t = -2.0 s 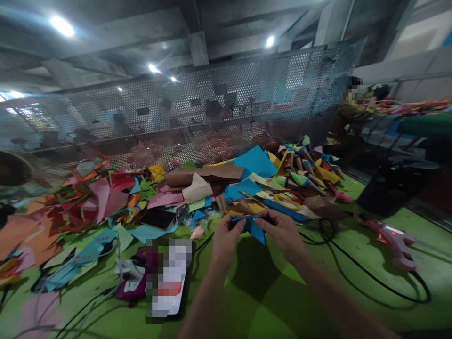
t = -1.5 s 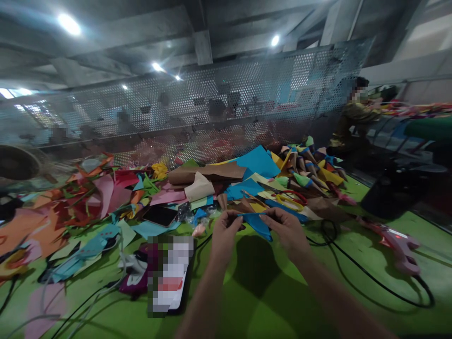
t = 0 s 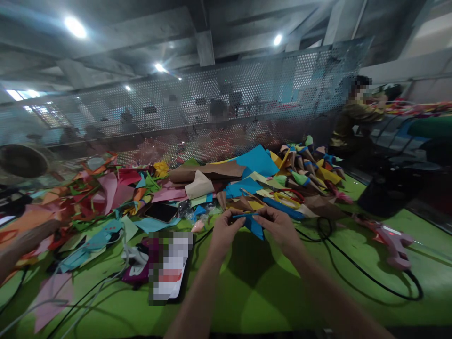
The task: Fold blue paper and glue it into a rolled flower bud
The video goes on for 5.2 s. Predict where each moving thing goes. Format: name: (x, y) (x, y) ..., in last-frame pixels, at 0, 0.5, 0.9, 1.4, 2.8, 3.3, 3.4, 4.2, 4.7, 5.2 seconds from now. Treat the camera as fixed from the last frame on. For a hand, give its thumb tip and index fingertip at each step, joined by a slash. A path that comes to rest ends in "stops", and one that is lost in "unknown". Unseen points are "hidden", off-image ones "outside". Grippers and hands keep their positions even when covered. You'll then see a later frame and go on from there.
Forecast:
folded blue paper: (254, 224) (253, 224) (249, 222) (244, 221) (243, 223) (247, 215) (249, 213) (251, 220) stops
right hand: (252, 216)/(255, 218) (252, 216)/(254, 219) (250, 220)/(253, 220) (247, 222)/(251, 222) (243, 224)/(249, 226) (243, 212)/(248, 213) (244, 212)/(249, 213) (248, 214)/(252, 217) (250, 211)/(254, 215) (250, 210)/(255, 215)

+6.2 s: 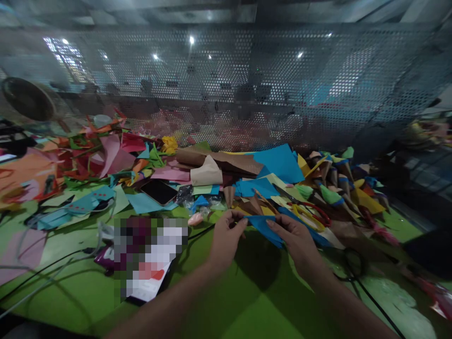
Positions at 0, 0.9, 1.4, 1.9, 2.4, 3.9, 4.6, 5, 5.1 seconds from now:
left hand: (248, 219)/(245, 218) (253, 227)/(252, 224) (254, 228)/(253, 226) (255, 229)/(254, 227) (252, 225)/(250, 223) (248, 223)/(246, 220) stops

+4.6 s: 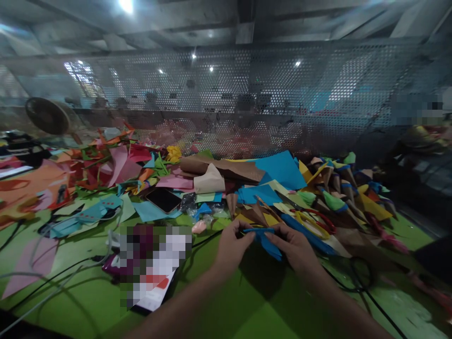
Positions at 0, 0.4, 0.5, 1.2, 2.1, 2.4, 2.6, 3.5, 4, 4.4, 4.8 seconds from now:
right hand: (265, 232)/(267, 237) (265, 232)/(265, 235) (265, 233)/(266, 236) (267, 230)/(267, 232) (271, 227)/(272, 230) (271, 227)/(271, 229) (272, 227)/(272, 229) (272, 227)/(273, 229) (268, 230)/(268, 232) (265, 235)/(265, 233) (265, 235)/(264, 234)

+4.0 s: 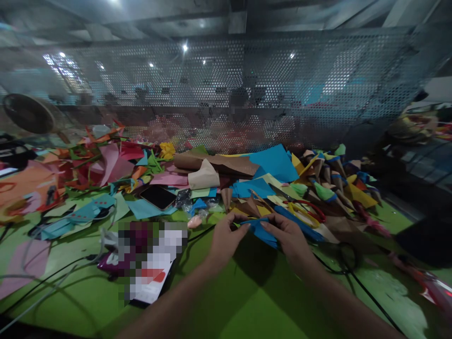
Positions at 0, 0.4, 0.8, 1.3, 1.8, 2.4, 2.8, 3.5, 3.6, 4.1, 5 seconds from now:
folded blue paper: (262, 232) (263, 236) (263, 237) (263, 237) (263, 237) (261, 235) (252, 228) (251, 231) (251, 230) (255, 233) (254, 232)
thin wooden stick: (261, 202) (261, 202) (261, 202) (261, 202) (261, 202) (261, 202) (261, 202) (266, 205) (265, 200) (300, 204) (304, 214)
right hand: (261, 222)/(261, 223) (258, 226)/(259, 224) (257, 227)/(258, 225) (257, 227)/(257, 225) (256, 227)/(257, 226) (256, 225)/(258, 227) (273, 210)/(269, 212) (275, 212)/(275, 214) (274, 210)/(274, 211) (279, 216)/(279, 211) (276, 218)/(276, 218)

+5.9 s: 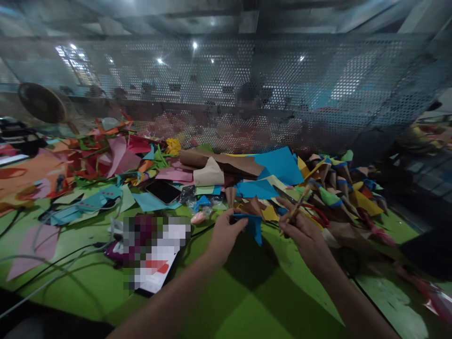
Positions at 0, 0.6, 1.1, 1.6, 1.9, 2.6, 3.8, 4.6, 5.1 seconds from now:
folded blue paper: (253, 227) (252, 224) (258, 226) (265, 225) stops
left hand: (249, 219)/(248, 217) (247, 216)/(246, 215) (252, 220)/(248, 211) (255, 229)/(262, 230) (253, 231)/(262, 233) (254, 231)/(261, 232) (258, 231)/(263, 231) (259, 228)/(262, 227) (258, 229)/(258, 228)
right hand: (279, 221)/(274, 210) (281, 222)/(279, 200) (265, 226)/(272, 230) (272, 222)/(272, 222) (272, 221)/(275, 225) (273, 223)/(276, 225) (273, 223)/(275, 226) (273, 223)/(276, 226) (270, 224)/(273, 213)

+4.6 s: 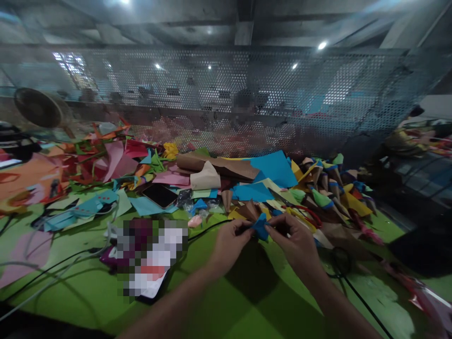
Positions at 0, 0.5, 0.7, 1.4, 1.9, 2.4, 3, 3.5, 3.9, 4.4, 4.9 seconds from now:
right hand: (267, 224)/(270, 228) (264, 226)/(267, 215) (264, 226)/(265, 214) (263, 226)/(267, 221) (265, 221)/(268, 224) (266, 222)/(269, 219) (267, 225)/(269, 224) (266, 225)/(267, 224) (265, 224)/(268, 226) stops

